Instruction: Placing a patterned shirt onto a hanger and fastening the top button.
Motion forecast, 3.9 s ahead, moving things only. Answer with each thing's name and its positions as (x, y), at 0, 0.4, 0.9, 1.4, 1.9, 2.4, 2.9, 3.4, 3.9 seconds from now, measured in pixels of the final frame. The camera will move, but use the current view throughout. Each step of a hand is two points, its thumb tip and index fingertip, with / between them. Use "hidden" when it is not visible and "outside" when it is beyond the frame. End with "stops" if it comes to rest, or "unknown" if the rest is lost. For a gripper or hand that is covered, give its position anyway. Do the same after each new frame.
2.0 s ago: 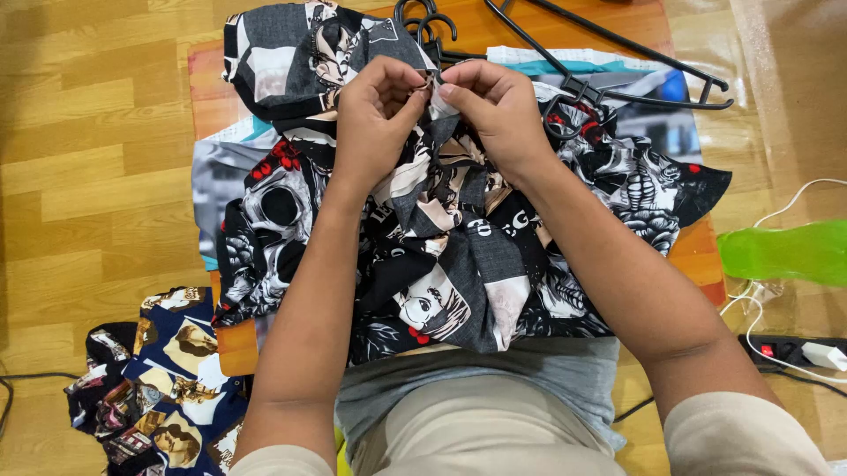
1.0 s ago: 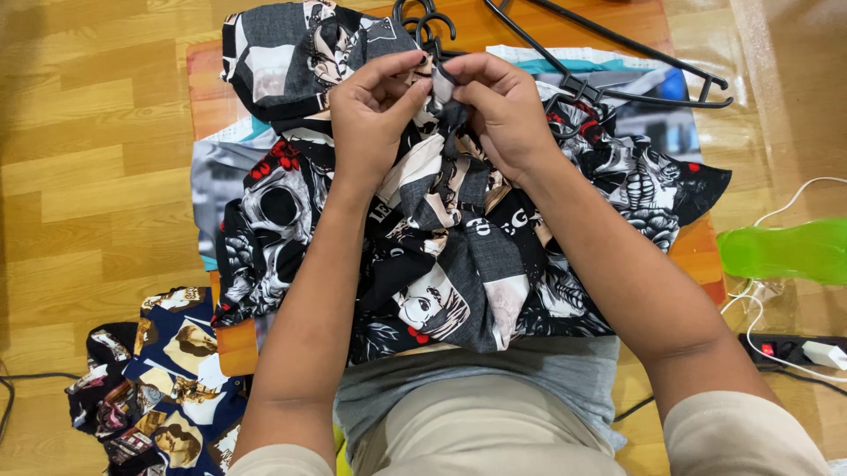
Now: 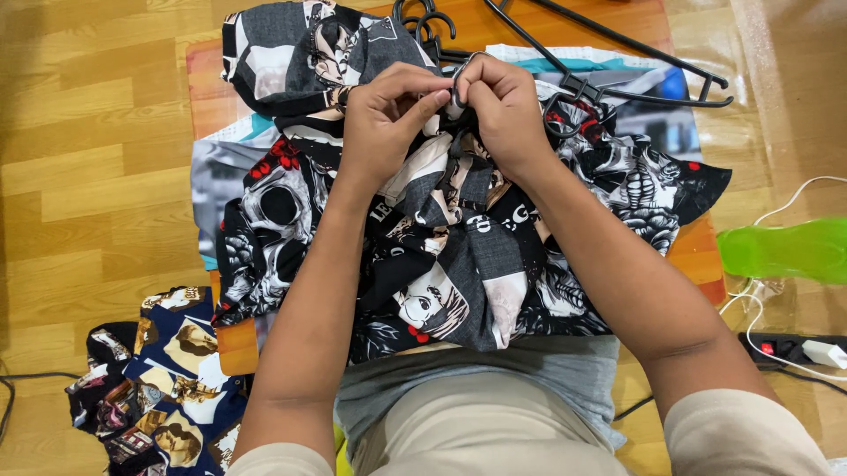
left hand: (446, 95)/(453, 85) (443, 92)/(441, 85) (437, 94)/(440, 87) (451, 106)/(446, 87) (438, 98)/(439, 84) (424, 91)/(431, 81) (423, 92)/(428, 86) (421, 97)/(425, 96) (423, 102)/(428, 102)
right hand: (467, 93)/(460, 104) (463, 91)/(457, 104) (455, 94)/(441, 102) (460, 92)/(440, 101) (442, 85)/(446, 93) (429, 94)/(434, 88) (427, 99)/(432, 94) (424, 108)/(432, 98) (435, 108)/(429, 103)

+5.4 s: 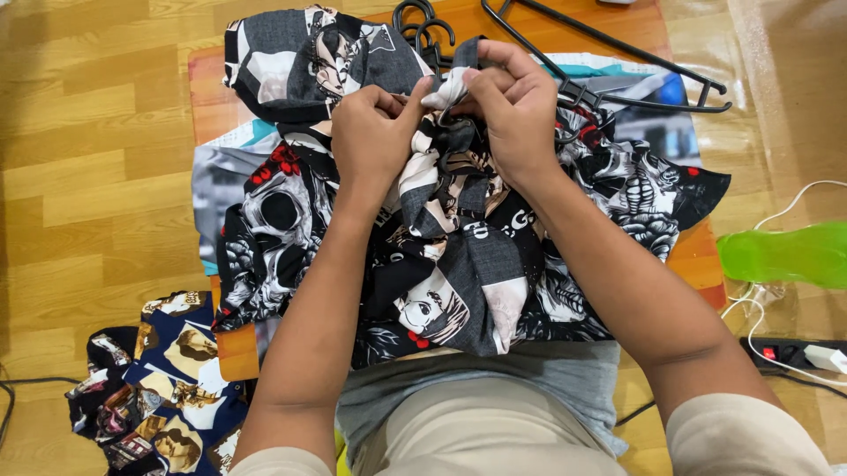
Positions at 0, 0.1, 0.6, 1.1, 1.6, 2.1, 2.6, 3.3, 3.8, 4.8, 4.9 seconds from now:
left hand: (431, 82)/(405, 125) (412, 96)/(403, 119) (397, 87)/(393, 73) (414, 89)/(417, 46) (446, 98)/(432, 55) (432, 87)/(433, 67) (404, 70)/(403, 63) (425, 78)/(418, 54) (434, 110)/(439, 73) (429, 81)/(429, 74) (430, 81)/(431, 75)
right hand: (464, 70)/(466, 52) (464, 73)/(469, 52) (465, 71)/(472, 36) (457, 79)/(461, 38) (457, 87)/(445, 57) (459, 94)/(450, 96) (444, 101)/(435, 96) (446, 102)/(439, 119) (457, 68)/(449, 89) (439, 93)/(458, 104) (441, 94)/(455, 106)

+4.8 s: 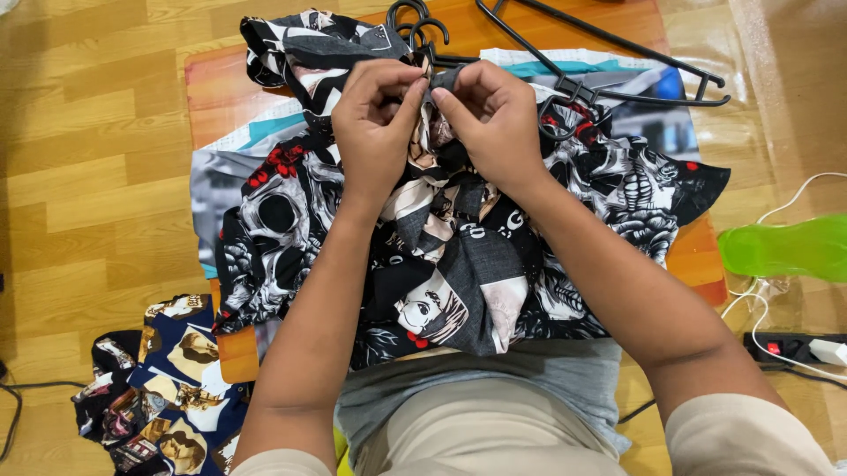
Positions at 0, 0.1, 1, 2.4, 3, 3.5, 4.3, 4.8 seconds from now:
left hand: (423, 81)/(423, 73) (424, 81)/(425, 74) (428, 84)/(433, 81) (433, 88)/(437, 85) (437, 93)/(438, 99) (434, 94)/(437, 104) (437, 100)/(440, 98) (432, 95)/(436, 99)
right hand: (434, 92)/(453, 103) (436, 93)/(450, 105) (442, 92)/(444, 96) (442, 96)/(441, 98) (442, 103)/(442, 102) stops

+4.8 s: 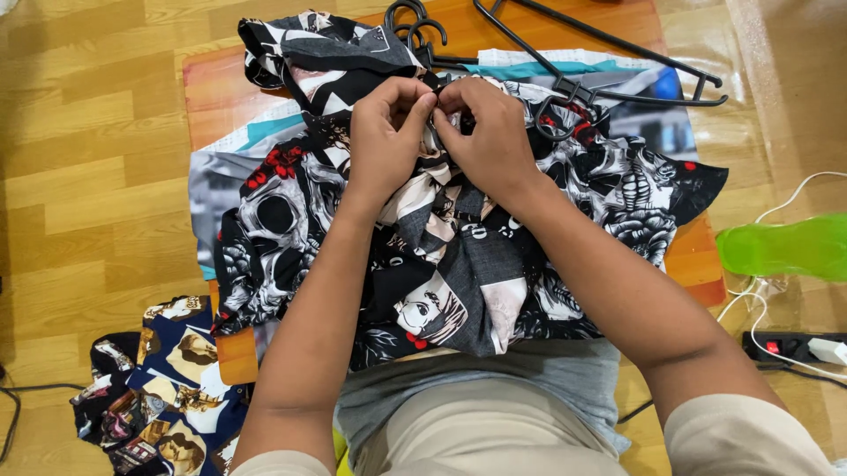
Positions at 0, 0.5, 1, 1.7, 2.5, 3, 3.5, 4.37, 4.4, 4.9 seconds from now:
left hand: (430, 96)/(434, 101) (424, 91)/(428, 96) (465, 122)/(464, 126) (456, 130)/(449, 136) (428, 113)/(435, 119) (420, 129)/(423, 130) (443, 104)/(426, 85) (448, 115)/(430, 72) (449, 113)/(429, 72) (422, 111)/(432, 94)
right hand: (436, 108)/(439, 108) (441, 93)/(442, 96) (484, 53)/(485, 51) (465, 76)/(478, 38) (491, 66)/(512, 50) (470, 67)/(494, 54) (443, 86)/(459, 72) (434, 98)/(438, 103) (437, 92)/(440, 101) (447, 82)/(444, 85)

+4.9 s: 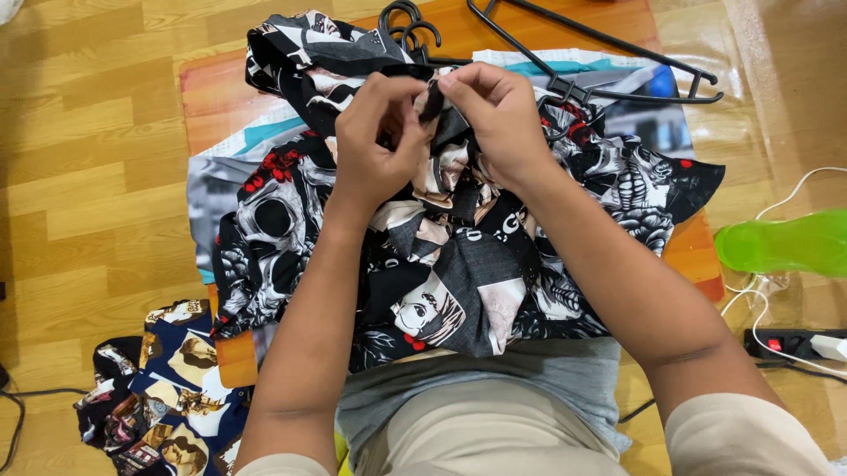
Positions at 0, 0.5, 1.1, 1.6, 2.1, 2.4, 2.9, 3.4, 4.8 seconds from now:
left hand: (415, 112)/(425, 95) (406, 99)/(407, 92) (388, 78)/(374, 88) (411, 90)/(411, 83) (417, 94)/(419, 91) (419, 94)/(425, 93) (425, 94)/(426, 88) (420, 91)/(417, 89) (423, 95)/(417, 90)
right hand: (440, 83)/(438, 86) (436, 98)/(441, 108) (449, 73)/(451, 83) (452, 75)/(468, 57) (443, 86)/(460, 71) (435, 93)/(449, 80) (436, 94)/(448, 81) (439, 87)/(445, 80) (431, 98)/(447, 86)

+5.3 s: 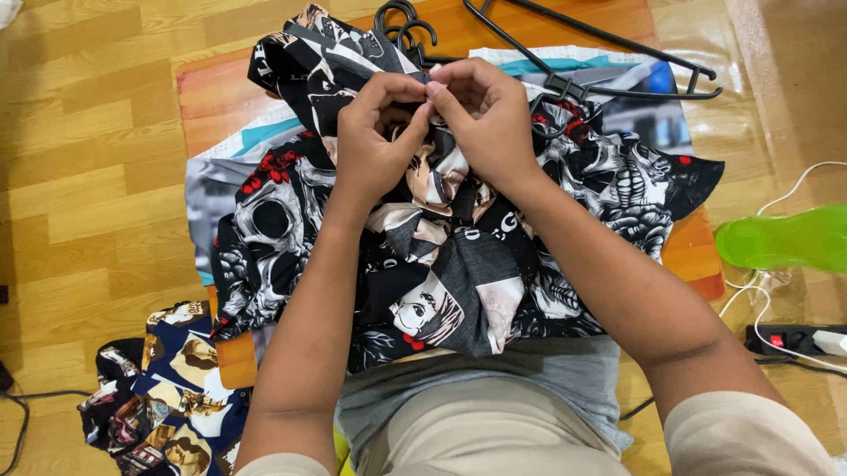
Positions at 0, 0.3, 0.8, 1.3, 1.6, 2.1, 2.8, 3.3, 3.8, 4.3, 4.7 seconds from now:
left hand: (431, 105)/(425, 95) (394, 101)/(409, 84) (344, 83)/(356, 66) (330, 77)/(317, 63) (339, 78)/(336, 72) (373, 81)/(391, 71) (374, 75)/(384, 61) (324, 68)/(318, 55) (372, 75)/(376, 65) (425, 101)/(428, 108) (425, 105)/(418, 102)
right hand: (428, 87)/(430, 81) (445, 80)/(449, 78) (456, 65)/(458, 66) (447, 67)/(448, 85) (444, 80)/(457, 81) (448, 76)/(462, 74) (432, 96)/(453, 87) (444, 75)/(464, 17) (440, 88)/(447, 26) (433, 86)/(450, 77) (433, 93)/(446, 74)

